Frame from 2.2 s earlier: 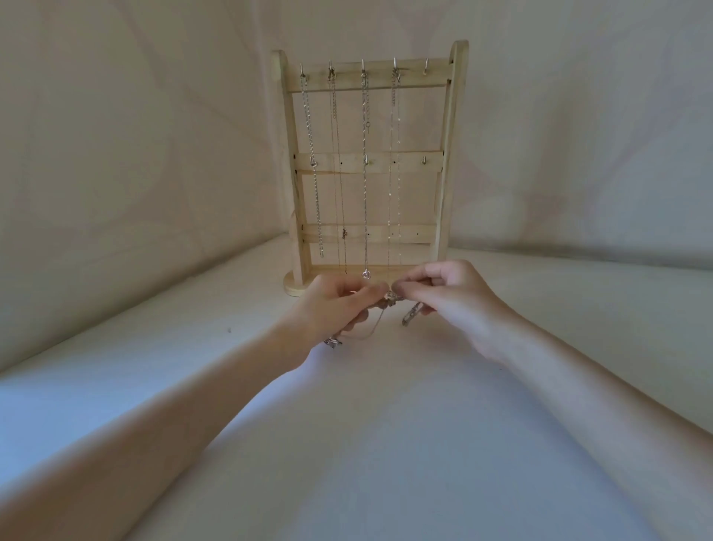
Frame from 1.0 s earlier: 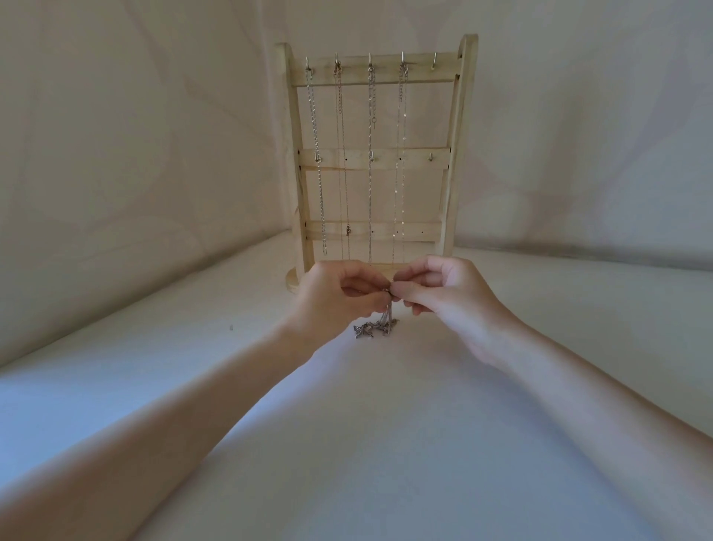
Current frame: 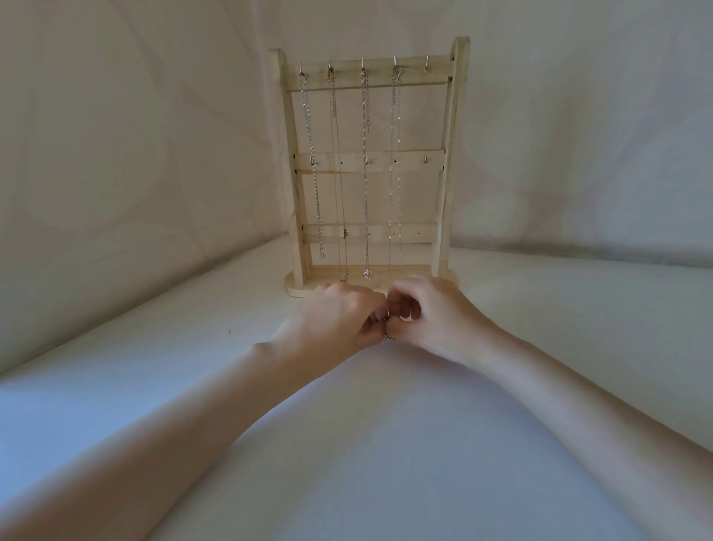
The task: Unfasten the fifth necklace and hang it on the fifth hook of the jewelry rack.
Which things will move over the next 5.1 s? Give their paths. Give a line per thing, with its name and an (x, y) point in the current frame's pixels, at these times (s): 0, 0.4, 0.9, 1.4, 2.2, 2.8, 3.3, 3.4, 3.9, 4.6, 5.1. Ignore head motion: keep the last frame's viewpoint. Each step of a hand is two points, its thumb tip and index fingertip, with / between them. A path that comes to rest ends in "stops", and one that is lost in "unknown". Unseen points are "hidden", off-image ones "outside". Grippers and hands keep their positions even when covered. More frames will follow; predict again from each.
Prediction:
silver chain necklace with charms: (387, 321) (392, 320) (386, 328) (386, 324) (389, 312) (403, 319) (383, 325) (382, 326) (389, 308) (377, 304) (411, 293)
left hand: (373, 331)/(373, 333) (387, 321)/(382, 327) (394, 311)/(393, 306) (396, 323)/(387, 322) (390, 276)/(384, 291) (405, 288)/(400, 297) (391, 284)/(394, 288) (385, 285)/(390, 290) (390, 278)/(392, 280) (375, 279)/(375, 281) (387, 282)/(390, 283)
right hand: (386, 322)/(396, 320) (391, 314)/(409, 314) (391, 301)/(398, 306) (387, 309)/(388, 315) (384, 284)/(370, 282) (397, 290)/(406, 291) (376, 291)/(387, 306) (376, 289)/(385, 306) (388, 282)/(393, 293) (376, 281)/(383, 286) (422, 258)/(436, 269)

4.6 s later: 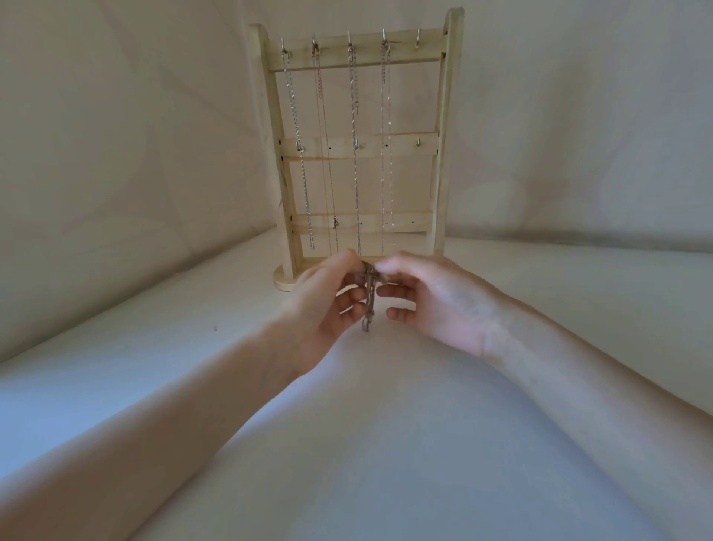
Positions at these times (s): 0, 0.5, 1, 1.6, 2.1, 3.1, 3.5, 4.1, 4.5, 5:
silver chain necklace with charms: (369, 296) (405, 283) (398, 277) (389, 280) (401, 305) (359, 292) (370, 280) (379, 304) (381, 294) (376, 274)
left hand: (367, 270)/(367, 271) (379, 272)/(382, 274) (357, 256)/(355, 262) (363, 272)/(357, 258) (362, 275)/(374, 261) (359, 253)/(364, 271) (360, 276)/(366, 289) (386, 278)/(391, 289) (375, 281)/(375, 291) (292, 209)/(301, 215)
right hand: (368, 272)/(375, 277) (417, 247)/(432, 258) (415, 246)/(424, 251) (405, 263)/(414, 269) (406, 257)/(396, 257) (366, 287)/(348, 296) (395, 269)/(394, 264) (396, 256)/(384, 254) (434, 236)/(420, 232) (468, 245)/(459, 242)

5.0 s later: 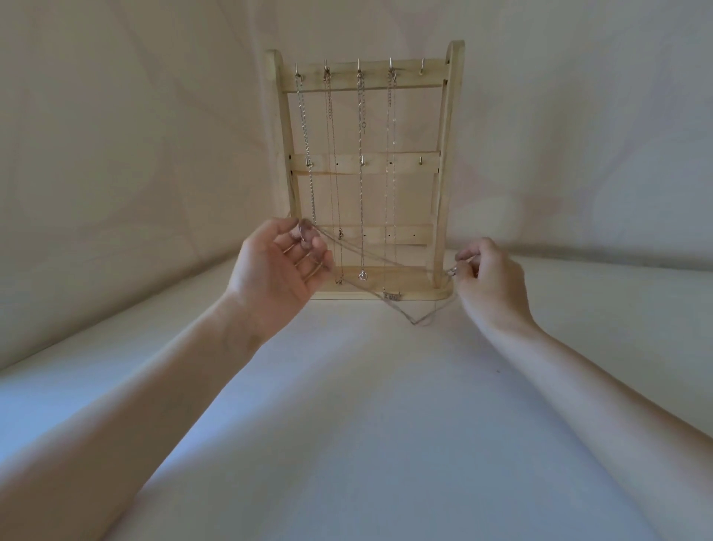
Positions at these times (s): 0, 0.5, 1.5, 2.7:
silver chain necklace with charms: (379, 284) (368, 324) (409, 178) (422, 191)
left hand: (302, 221)/(310, 228) (382, 206)/(407, 235) (400, 89)/(418, 98) (407, 255)/(419, 258)
right hand: (466, 258)/(457, 255) (407, 246)/(395, 236) (442, 39)/(435, 45) (431, 260)/(433, 263)

